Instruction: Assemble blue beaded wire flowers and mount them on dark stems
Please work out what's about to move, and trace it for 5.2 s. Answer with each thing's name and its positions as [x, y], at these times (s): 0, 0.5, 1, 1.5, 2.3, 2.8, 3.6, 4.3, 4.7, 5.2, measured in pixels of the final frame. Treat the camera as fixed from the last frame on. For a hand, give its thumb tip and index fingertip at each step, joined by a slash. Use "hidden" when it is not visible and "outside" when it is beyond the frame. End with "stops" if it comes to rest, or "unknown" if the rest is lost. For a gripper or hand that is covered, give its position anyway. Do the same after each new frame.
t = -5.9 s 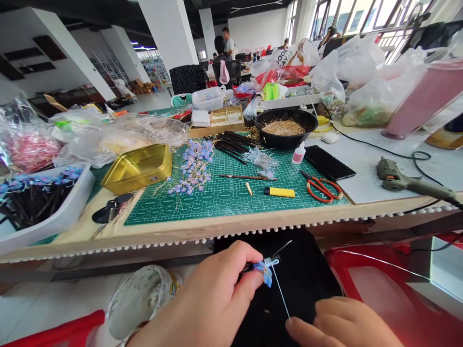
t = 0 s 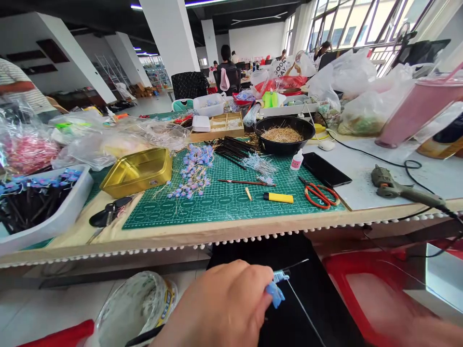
dark stem with blue beaded flowers: [276, 287] [267, 268] [259, 250] [266, 258] [299, 346] [262, 269] [289, 319] [256, 256] [264, 259] [267, 272]
light blue thread: [305, 312] [292, 269] [285, 267] [280, 253] [292, 285] [293, 298] [282, 262] [276, 261] [276, 250] [280, 264]

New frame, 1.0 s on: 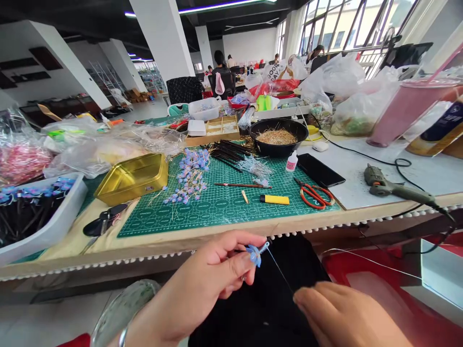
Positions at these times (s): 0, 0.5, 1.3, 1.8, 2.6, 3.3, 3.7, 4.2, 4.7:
dark stem with blue beaded flowers: [255, 254] [261, 262] outside [257, 273] [285, 324] [251, 260] [259, 264] [262, 276] [261, 282]
light blue thread: [280, 270] [274, 256] [286, 288] [288, 302] [277, 265] [270, 265] [271, 253] [275, 268] [274, 271]
left hand: [254, 254]/[263, 243] [263, 261]/[269, 252] outside/[292, 343] [250, 275]/[260, 263] [275, 323]/[286, 314] [248, 262]/[262, 247] [257, 264]/[266, 250] [262, 271]/[261, 276] [259, 256]/[274, 255]

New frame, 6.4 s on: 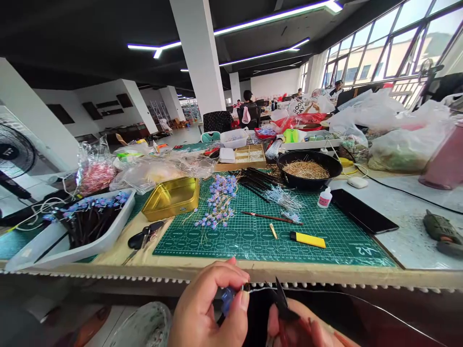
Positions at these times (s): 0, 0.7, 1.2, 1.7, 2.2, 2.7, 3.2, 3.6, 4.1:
dark stem with blue beaded flowers: [230, 298] [226, 290] [290, 320] [297, 332] [259, 310] [268, 326] [267, 320] [269, 327] [277, 303]
light blue thread: [262, 288] [252, 287] [298, 303] [304, 331] [282, 295] [294, 305] [294, 322] [298, 317] [291, 296]
red-handled scissors: hidden [343, 262] [362, 250] stops
left hand: [244, 288]/[244, 290] [236, 273]/[235, 279] [302, 316]/[287, 317] [305, 330]/[299, 337] [267, 305]/[276, 308] [279, 321]/[285, 324] [279, 316]/[284, 320] [278, 324]/[285, 328] [282, 297]/[283, 299]

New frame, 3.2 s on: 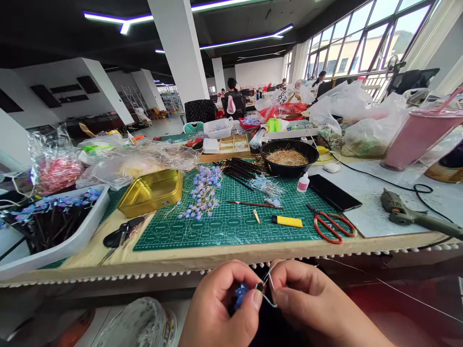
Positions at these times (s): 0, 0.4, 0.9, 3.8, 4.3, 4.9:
dark stem with blue beaded flowers: [245, 294] [247, 300] [254, 278] [276, 278] [284, 276] [204, 196]
light blue thread: [268, 292] [272, 287] [267, 270] [303, 286] [286, 263] [213, 197]
left hand: [256, 289]/[260, 292] [256, 295]/[261, 298] [259, 272]/[260, 273] [276, 255]/[278, 261] [287, 261]/[284, 261] [227, 226]/[235, 237]
right hand: [268, 291]/[280, 304] [272, 267]/[278, 283] [291, 223]/[293, 240] unknown

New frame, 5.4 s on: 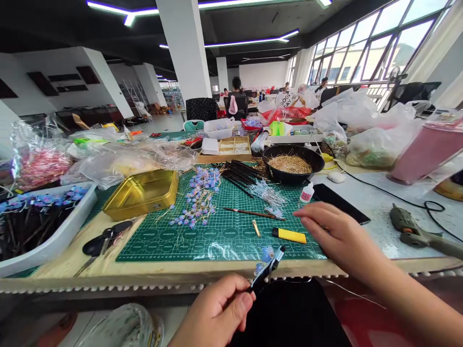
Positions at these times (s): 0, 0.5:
dark stem with blue beaded flowers: [268, 264] [283, 281]
light blue thread: [276, 261] [289, 283]
left hand: [256, 291]/[256, 307] [280, 303]/[281, 293]
right hand: [301, 222]/[292, 219] [296, 276]/[288, 280]

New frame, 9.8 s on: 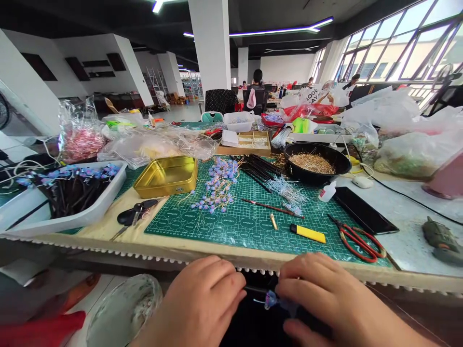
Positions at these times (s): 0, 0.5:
dark stem with blue beaded flowers: [278, 300] [296, 336]
left hand: [244, 288]/[246, 289] [251, 311]/[255, 312]
right hand: [289, 319]/[277, 304] outside/[285, 329]

